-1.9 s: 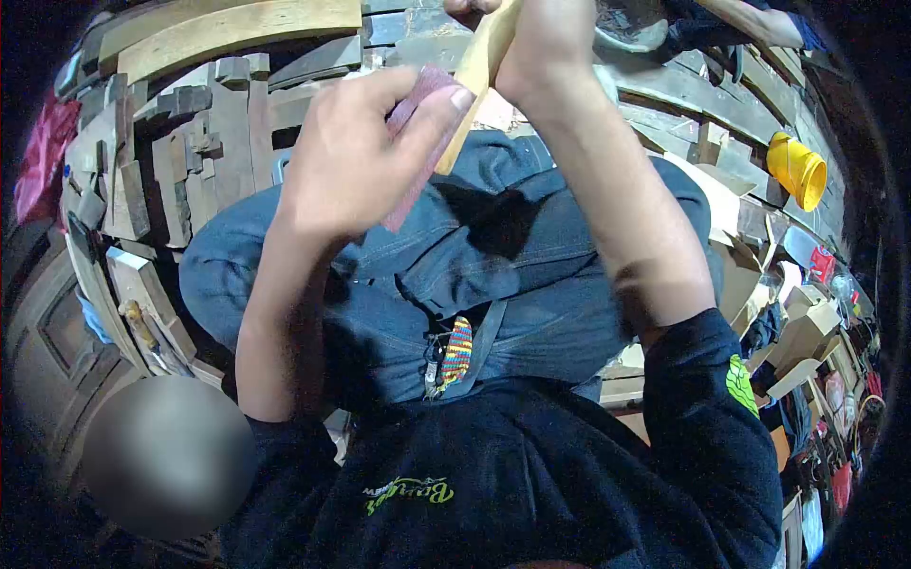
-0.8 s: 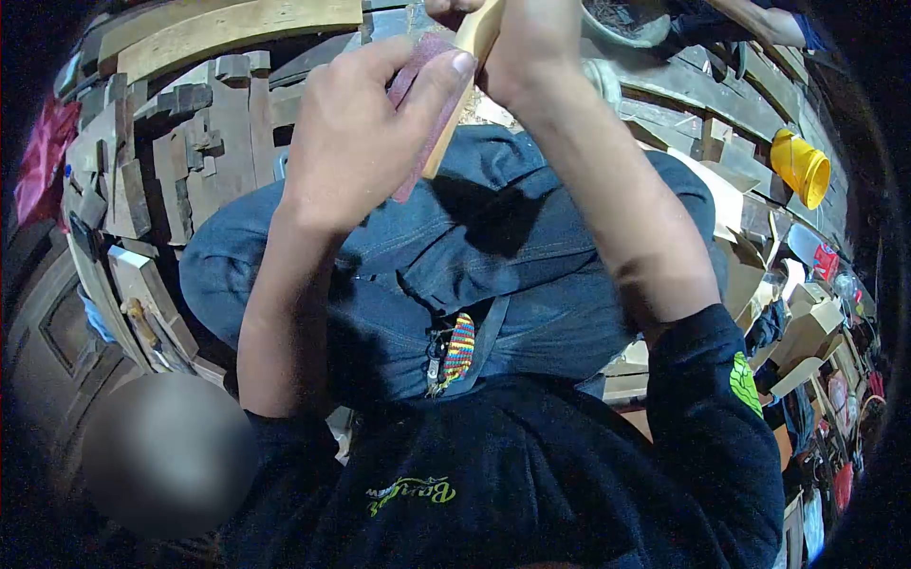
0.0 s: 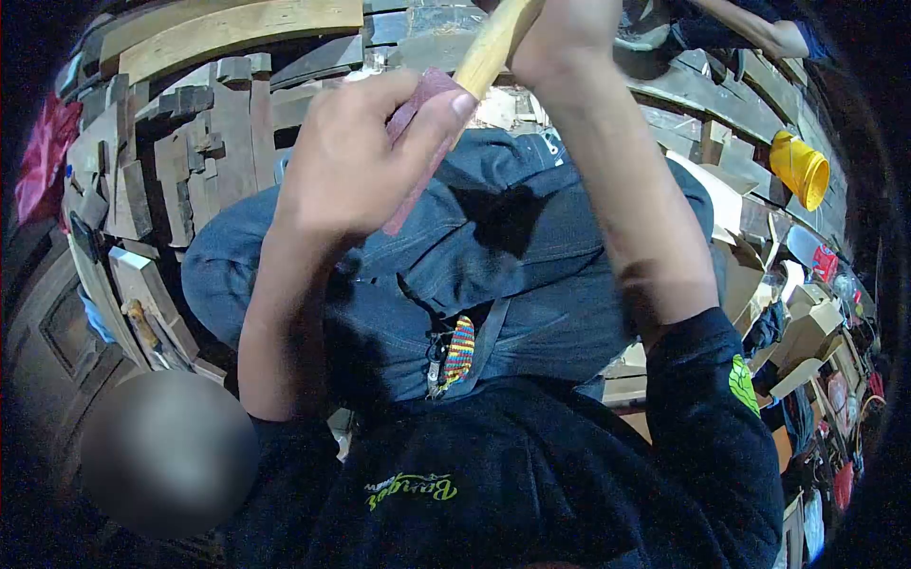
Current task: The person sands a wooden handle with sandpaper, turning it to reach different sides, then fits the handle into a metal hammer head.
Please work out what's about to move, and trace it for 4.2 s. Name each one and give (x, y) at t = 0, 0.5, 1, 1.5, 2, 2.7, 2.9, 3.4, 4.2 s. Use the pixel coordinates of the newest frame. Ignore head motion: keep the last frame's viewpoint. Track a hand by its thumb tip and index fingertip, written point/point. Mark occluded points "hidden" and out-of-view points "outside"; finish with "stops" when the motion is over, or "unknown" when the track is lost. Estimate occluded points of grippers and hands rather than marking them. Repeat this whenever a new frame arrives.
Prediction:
folded maroon sandpaper: (421, 142) (428, 127) (415, 142) (423, 135) (431, 125) (428, 135) (434, 126) (427, 135) (428, 131)
pale wooden hammer handle: (501, 31) (481, 38) (504, 32) (498, 34) (485, 44) (493, 45) (492, 47) (498, 49) (487, 51)
left hand: (468, 95)/(428, 121) (480, 79)/(438, 110) (463, 98)/(433, 99) (478, 88)/(440, 113) (484, 76)/(447, 107) (476, 83)/(444, 102) (485, 85)/(444, 109) (480, 101)/(449, 101) (484, 81)/(456, 85)

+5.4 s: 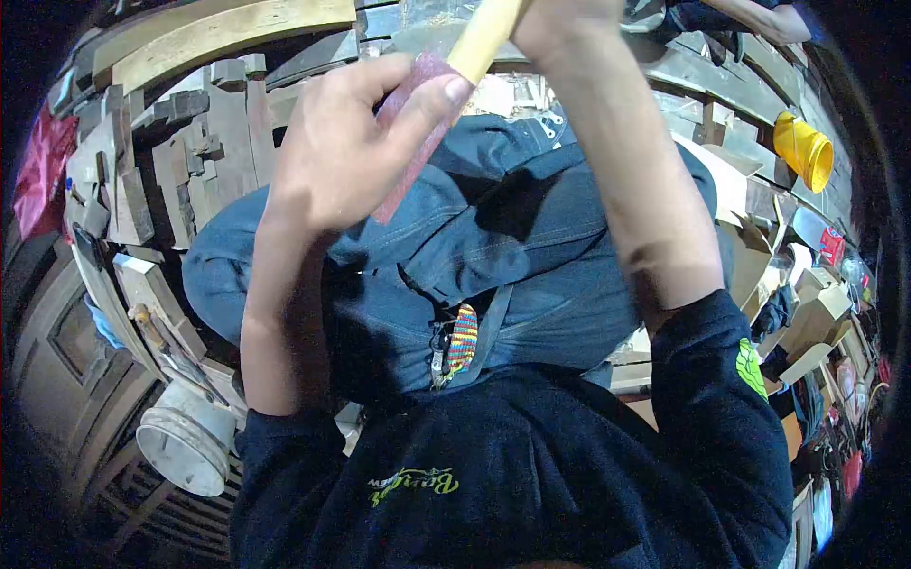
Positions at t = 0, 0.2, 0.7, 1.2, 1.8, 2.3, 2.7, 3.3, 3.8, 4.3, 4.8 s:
folded maroon sandpaper: (411, 129) (415, 117) (414, 128) (408, 126) (412, 129) (416, 114) (409, 119) (400, 110) (382, 95) (417, 109) (415, 116)
pale wooden hammer handle: (494, 21) (479, 28) (500, 22) (489, 26) (492, 28) (478, 36) (488, 37) (481, 36) (496, 36) (488, 33) (484, 30)
left hand: (461, 89)/(428, 99) (466, 68)/(432, 88) (470, 78)/(432, 93) (455, 74)/(427, 90) (455, 83)/(428, 87) (468, 70)/(431, 90) (453, 75)/(427, 77) (441, 53)/(423, 57) (409, 35)/(392, 56) (459, 53)/(444, 64) (454, 60)/(434, 75)

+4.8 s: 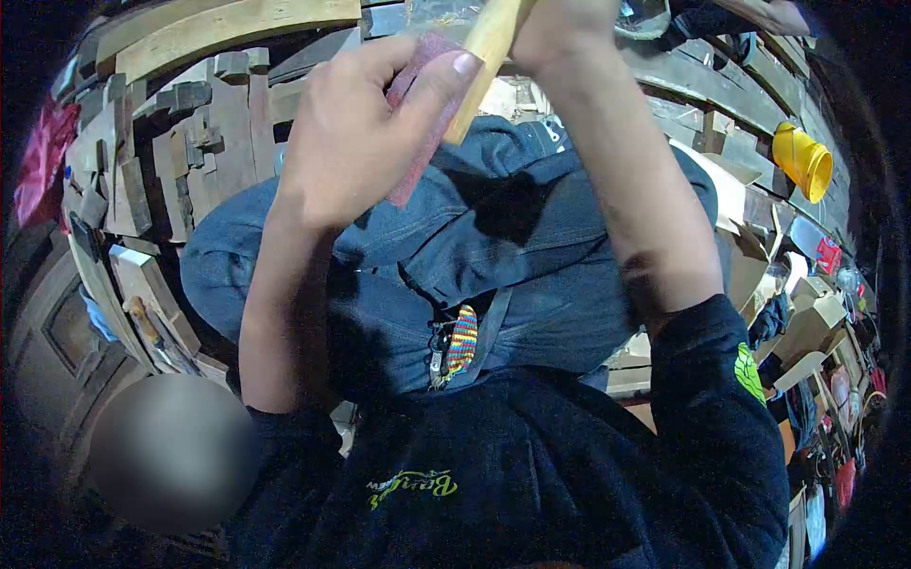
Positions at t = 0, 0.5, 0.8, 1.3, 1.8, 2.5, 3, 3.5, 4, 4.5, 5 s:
pale wooden hammer handle: (495, 31) (476, 42) (475, 40) (488, 33) (478, 35) (487, 33) (478, 37) (480, 35) (493, 32) (480, 38) (487, 34)
left hand: (469, 59)/(445, 74) (469, 41)/(443, 65) (463, 41)/(441, 59) (471, 59)/(439, 84) (467, 51)/(438, 76) (467, 59)/(442, 82) (462, 67)/(435, 91) (469, 49)/(441, 74) (474, 68)/(445, 79) (471, 53)/(442, 78) (478, 68)/(445, 91)

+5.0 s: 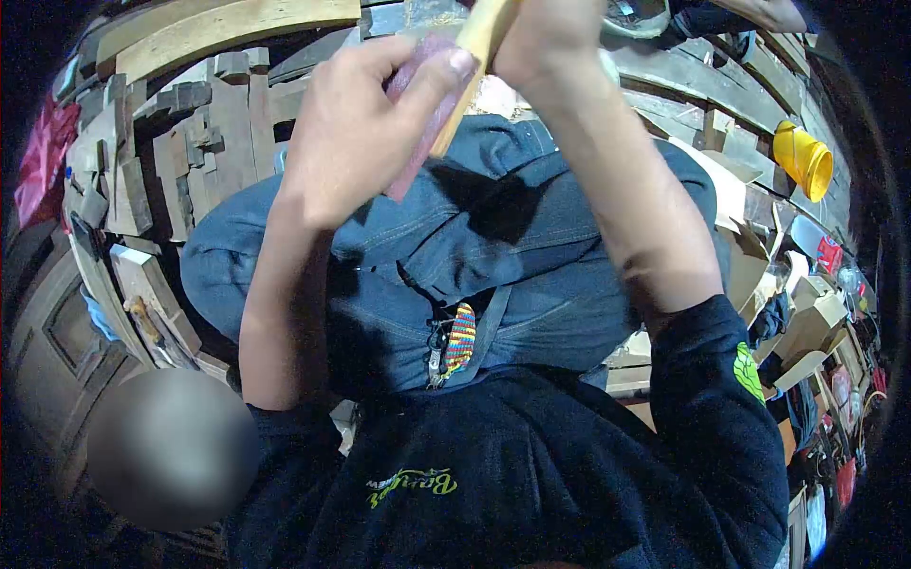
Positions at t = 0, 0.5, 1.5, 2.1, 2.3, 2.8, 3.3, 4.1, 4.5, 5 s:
folded maroon sandpaper: (423, 108) (419, 119) (420, 120) (417, 116) (414, 102) (416, 98) (410, 111) (424, 109) (402, 117) (365, 52)
pale wooden hammer handle: (484, 33) (483, 35) (489, 35) (483, 39) (471, 46) (475, 45) (498, 41) (481, 37) (500, 27) outside
left hand: (474, 66)/(442, 89) (466, 70)/(437, 91) (465, 65)/(435, 84) (468, 62)/(440, 82) (462, 50)/(436, 70) (459, 41)/(435, 62) (453, 54)/(434, 73) (472, 57)/(448, 75) (446, 66)/(426, 77) outside/(360, 10)

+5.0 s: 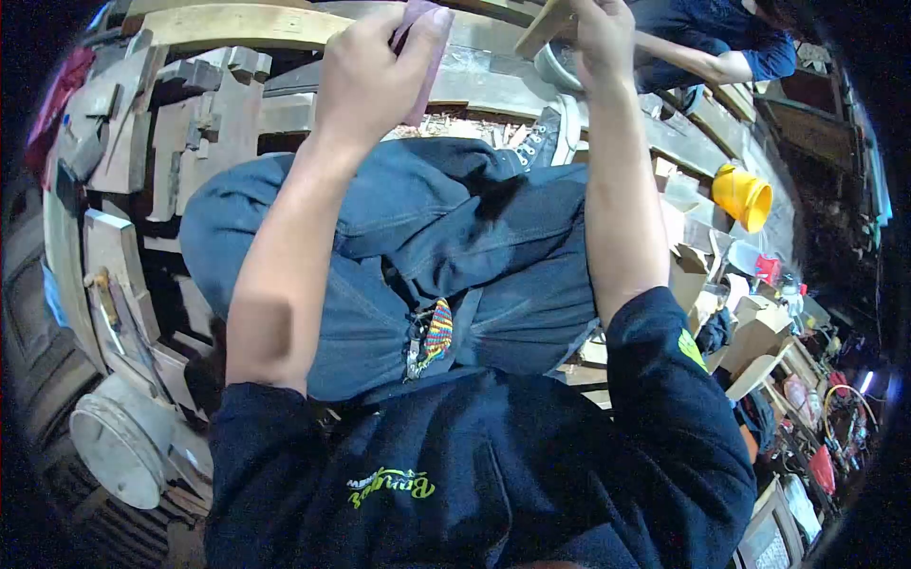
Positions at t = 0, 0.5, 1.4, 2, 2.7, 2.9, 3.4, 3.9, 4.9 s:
folded maroon sandpaper: (420, 60) (434, 73) (133, 237) (380, 161) (428, 148) (431, 145) (444, 160) (427, 141) (449, 158)
pale wooden hammer handle: (552, 20) (691, 165) (696, 227) (526, 161) (468, 121) (462, 119) (460, 132) (453, 143) (481, 189)
left hand: (435, 13)/(422, 29) (463, 23)/(444, 50) (80, 215)/(114, 205) (321, 105)/(370, 127) (390, 105)/(423, 121) (399, 102)/(425, 113) (451, 115)/(438, 129) (418, 98)/(419, 119) (454, 121)/(442, 139)
right hand: outside (732, 180)/(741, 167) (710, 296)/(697, 266) (482, 240)/(482, 180) (472, 160)/(468, 141) (467, 169)/(474, 148) (475, 178)/(467, 149) (471, 193)/(463, 156) (505, 217)/(473, 193)

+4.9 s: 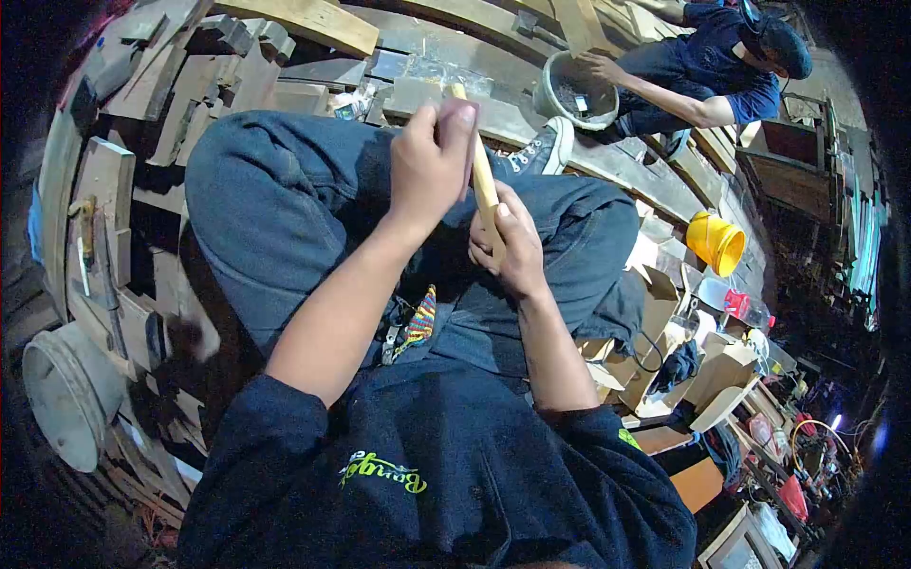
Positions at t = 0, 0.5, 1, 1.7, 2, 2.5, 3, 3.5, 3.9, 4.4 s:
folded maroon sandpaper: (458, 139) (447, 122) (470, 162) (448, 133) (432, 120) (460, 130) (464, 141) stops
pale wooden hammer handle: (481, 174) (477, 177) (490, 173) (480, 168) (488, 161) stops
left hand: (471, 105)/(454, 124) (456, 86)/(438, 107) (491, 135)/(469, 142) (451, 93)/(440, 112) (424, 82)/(443, 103) (477, 127)/(457, 137) (483, 134)/(461, 142) stops
right hand: (501, 198)/(472, 180) (505, 197)/(465, 182) (511, 187)/(473, 183) (493, 193)/(467, 172) (493, 193)/(473, 167) (490, 186)/(480, 159) (475, 194)/(484, 160) (485, 190)/(483, 157) stops

